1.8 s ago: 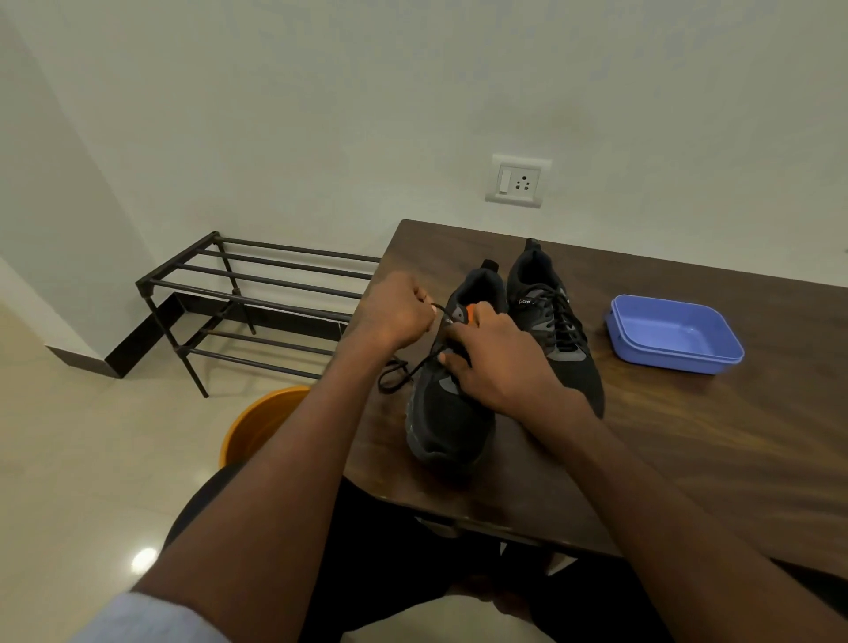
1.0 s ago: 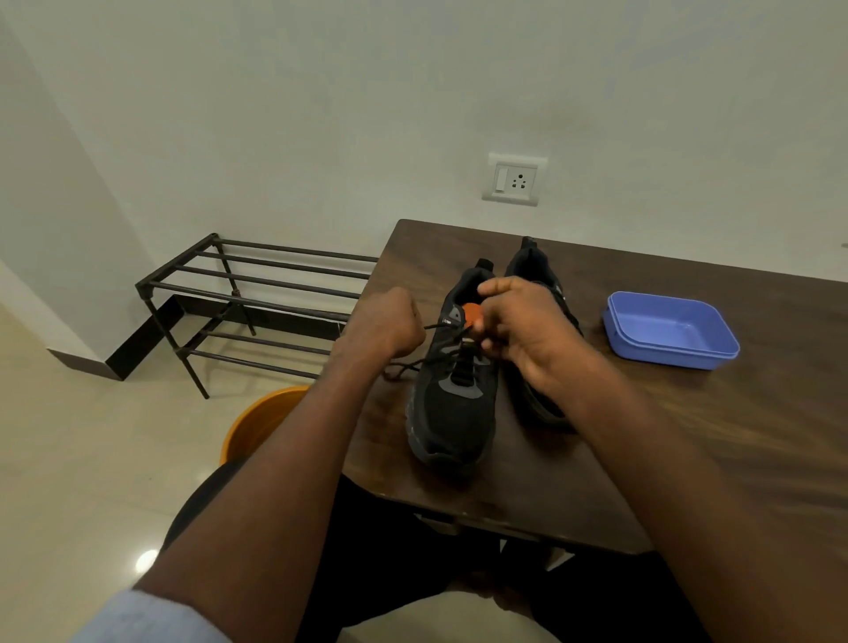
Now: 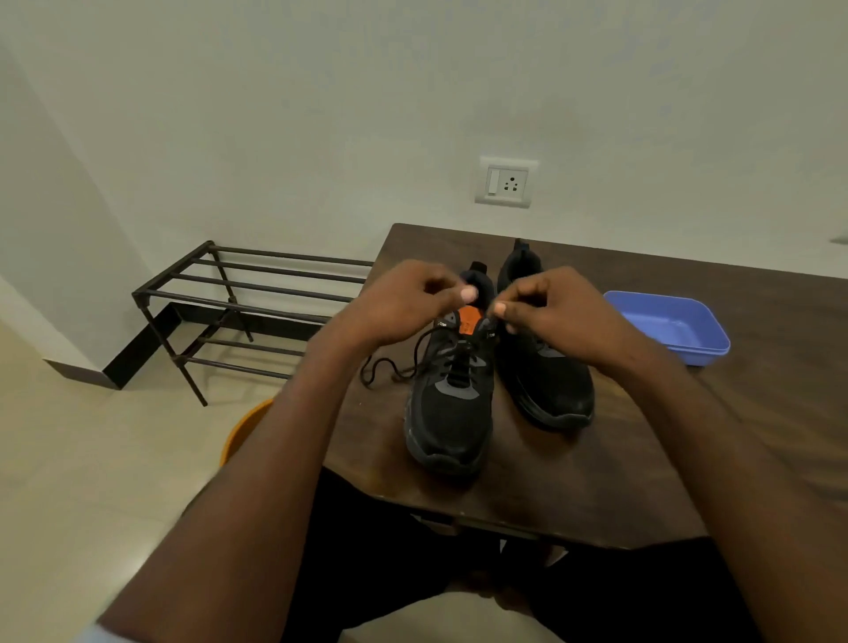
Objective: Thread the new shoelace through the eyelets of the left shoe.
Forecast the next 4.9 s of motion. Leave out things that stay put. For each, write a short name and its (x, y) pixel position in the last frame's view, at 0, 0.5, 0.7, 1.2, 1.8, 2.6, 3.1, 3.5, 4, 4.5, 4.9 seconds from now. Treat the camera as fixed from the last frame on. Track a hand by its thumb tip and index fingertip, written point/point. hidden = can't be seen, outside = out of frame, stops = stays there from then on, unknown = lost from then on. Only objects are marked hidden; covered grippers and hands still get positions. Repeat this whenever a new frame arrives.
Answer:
black shoelace: (452, 349) (448, 346) (451, 346) (456, 355) stops
left hand: (473, 296)/(467, 304) (476, 309)/(475, 306) (458, 303)/(460, 311) (462, 303)/(469, 306) (471, 326)/(476, 329) (475, 333)/(479, 334) (448, 316)/(466, 313) (443, 312)/(466, 314) stops
right hand: (496, 306)/(490, 317) (494, 304)/(484, 300) (495, 295)/(490, 295) (495, 336)/(472, 311) (494, 330)/(485, 323) (496, 328)/(487, 316) (545, 286)/(531, 282) (485, 343)/(485, 347) (496, 331)/(497, 317) (493, 310)/(499, 302) (482, 347)/(485, 350)

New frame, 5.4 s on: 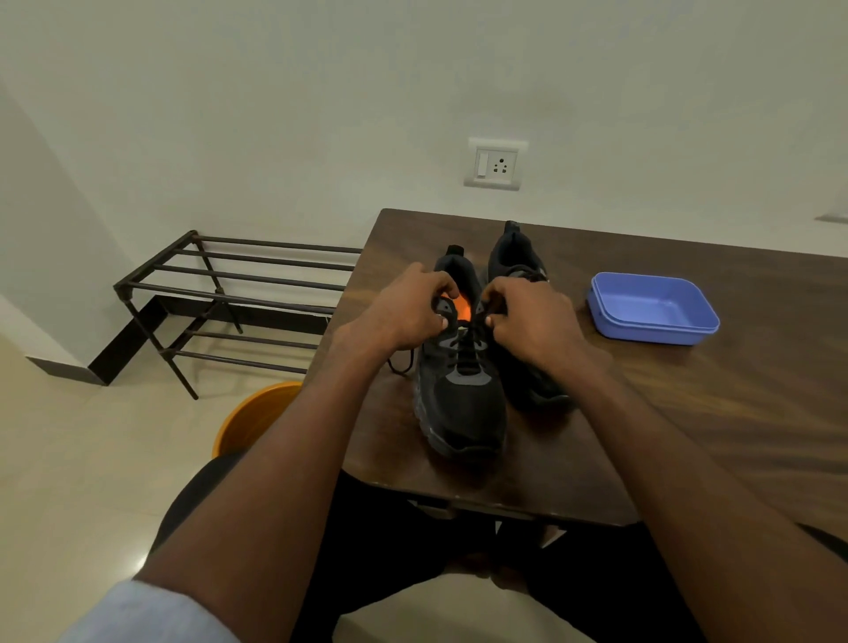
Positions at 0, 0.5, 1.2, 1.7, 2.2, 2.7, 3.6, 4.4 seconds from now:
black sneaker with orange tongue: (460, 363) (450, 367) (448, 370) (448, 370) (448, 370) (447, 369) (448, 378) (441, 374)
black shoelace: (462, 343) (455, 340) (451, 323) (453, 337) (452, 333) (452, 341) (450, 351) (447, 339)
left hand: (445, 318)/(455, 290) (439, 316)/(451, 296) (440, 209)/(465, 255) (449, 267)/(451, 268) (456, 265)/(451, 271) (431, 303)/(446, 289) (434, 317)/(435, 302) (436, 314)/(426, 318)
right hand: (488, 320)/(483, 298) (492, 305)/(485, 317) (485, 244)/(481, 224) (521, 301)/(514, 280) (458, 290)/(456, 278) (462, 291)/(457, 288) (454, 310)/(446, 304) (432, 349)/(460, 317)

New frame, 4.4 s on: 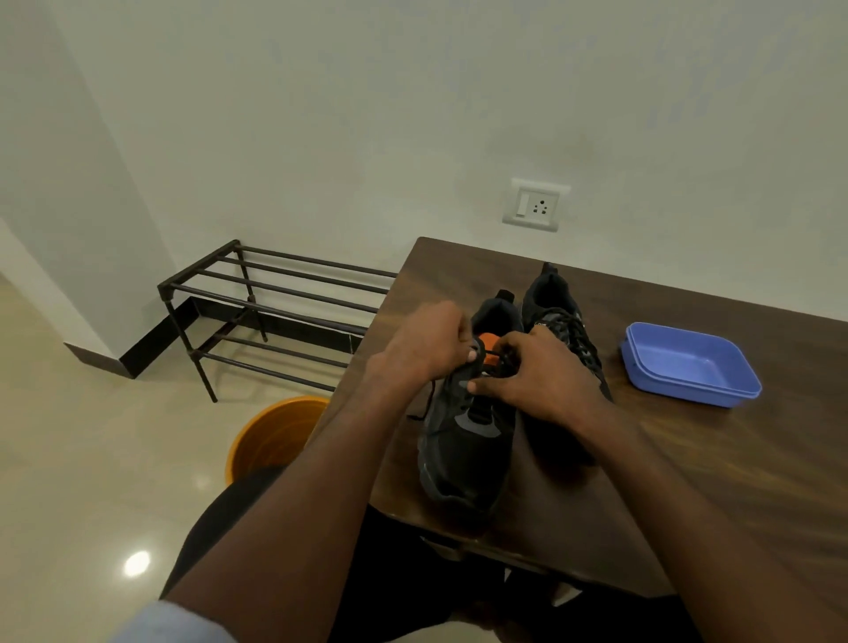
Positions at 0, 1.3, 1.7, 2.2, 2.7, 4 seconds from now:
black shoelace: (480, 375) (460, 365) (478, 368) (488, 376) stops
left hand: (470, 349)/(460, 352) (445, 316)/(432, 323) (440, 326)/(423, 328) (524, 283)/(525, 309) (487, 336)/(485, 329) (495, 338)/(499, 339)
right hand: (465, 384)/(494, 354) (457, 376)/(473, 372) (548, 300)/(561, 299) (527, 322)/(515, 324) (539, 324)/(528, 328) (520, 358)/(508, 345)

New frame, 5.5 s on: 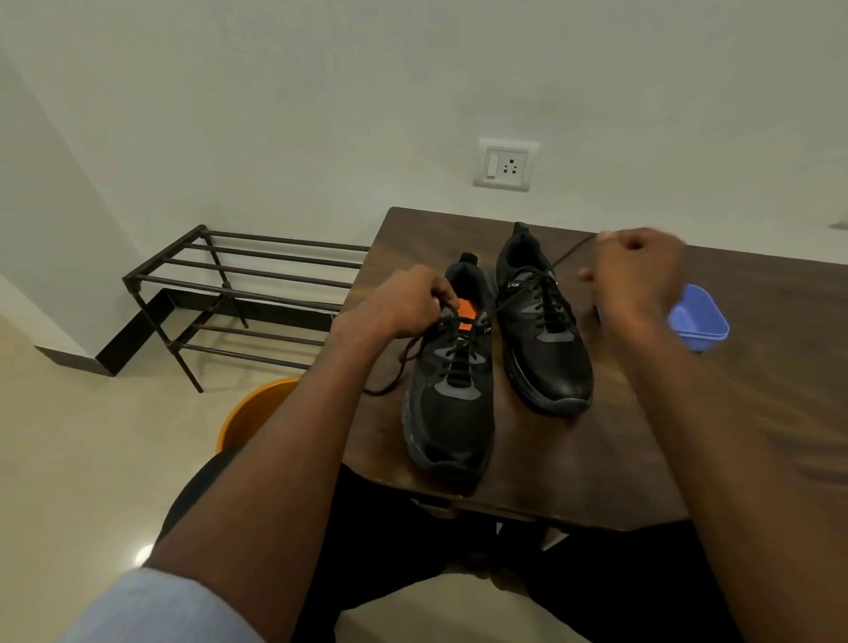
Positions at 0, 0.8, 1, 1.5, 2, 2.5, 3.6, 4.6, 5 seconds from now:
left hand: (436, 301)/(459, 302) (448, 310)/(459, 307) (450, 312)/(460, 305) (445, 318)/(445, 307) (449, 319)/(469, 313) (471, 290)/(462, 332) (448, 272)/(478, 247) (465, 242)/(462, 263) (482, 253)/(469, 271)
right hand: (616, 242)/(595, 250) (524, 291)/(530, 275) (503, 310)/(501, 319) (483, 320)/(475, 286) (498, 324)/(475, 308) (492, 338)/(474, 352) (484, 264)/(465, 259) (494, 244)/(492, 262) (478, 274)/(485, 273)

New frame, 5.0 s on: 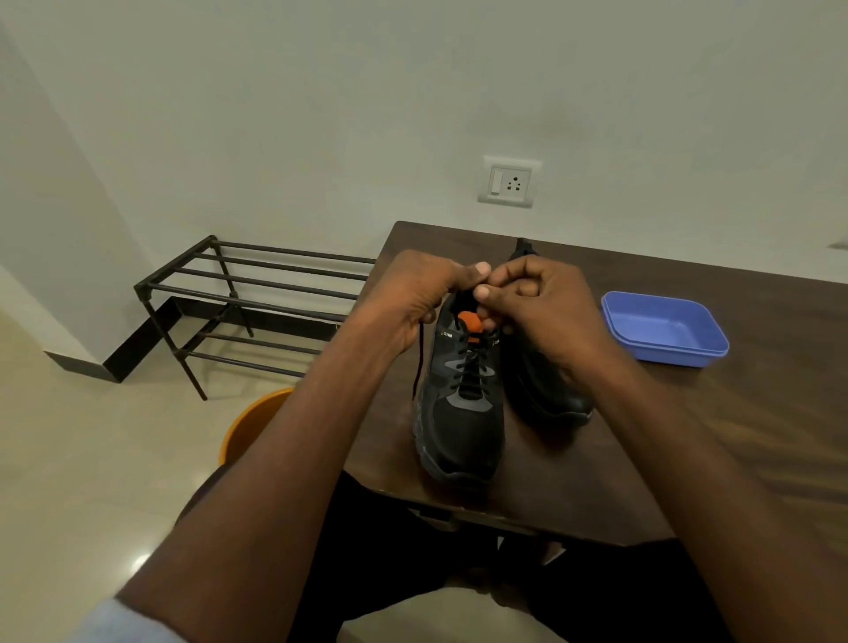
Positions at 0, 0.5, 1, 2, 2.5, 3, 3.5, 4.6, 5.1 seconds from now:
left hand: (486, 268)/(473, 285) (450, 334)/(440, 335) (458, 319)/(449, 328) (465, 273)/(469, 297) (475, 312)/(478, 320) (467, 309)/(467, 303) (464, 321)/(452, 315) (430, 316)/(425, 322) (406, 328)/(413, 340)
right hand: (481, 289)/(488, 287) (486, 342)/(504, 320) (495, 335)/(496, 341) (493, 296)/(479, 299) (484, 315)/(481, 306) (491, 289)/(481, 307) (491, 306)/(484, 317) (508, 327)/(501, 328) (534, 351)/(533, 339)

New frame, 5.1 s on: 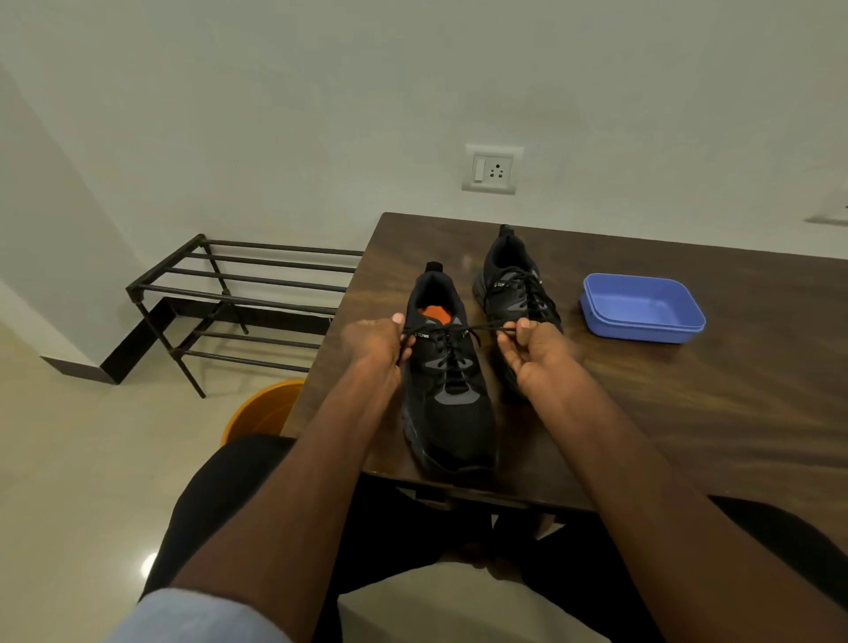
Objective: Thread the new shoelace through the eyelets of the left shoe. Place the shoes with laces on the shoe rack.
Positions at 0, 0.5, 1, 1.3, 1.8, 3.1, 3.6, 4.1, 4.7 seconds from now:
black sneaker with orange tongue: (447, 377) (450, 368) (451, 352) (448, 349) (466, 369) (322, 262) (302, 264) stops
black sneaker: (518, 312) (516, 316) (521, 319) (531, 338) (474, 312) (265, 261) stops
black shoelace: (449, 338) (444, 331) (459, 324) (457, 333) (453, 350) (340, 231) (316, 244) stops
left hand: (393, 316)/(399, 328) (475, 359)/(425, 346) (467, 274)/(442, 249) (553, 301)/(561, 283) (462, 272)/(434, 290) (238, 258)/(244, 272) (237, 258)/(241, 264) (254, 261)/(257, 270) (244, 251)/(243, 261)
right hand: (516, 333)/(515, 322) (495, 362)/(539, 307) (473, 336)/(493, 307) (408, 387)/(412, 346) (447, 386)/(454, 351) (338, 263)/(352, 251) (319, 267)/(324, 262) (316, 274)/(325, 268) (304, 265)/(326, 260)

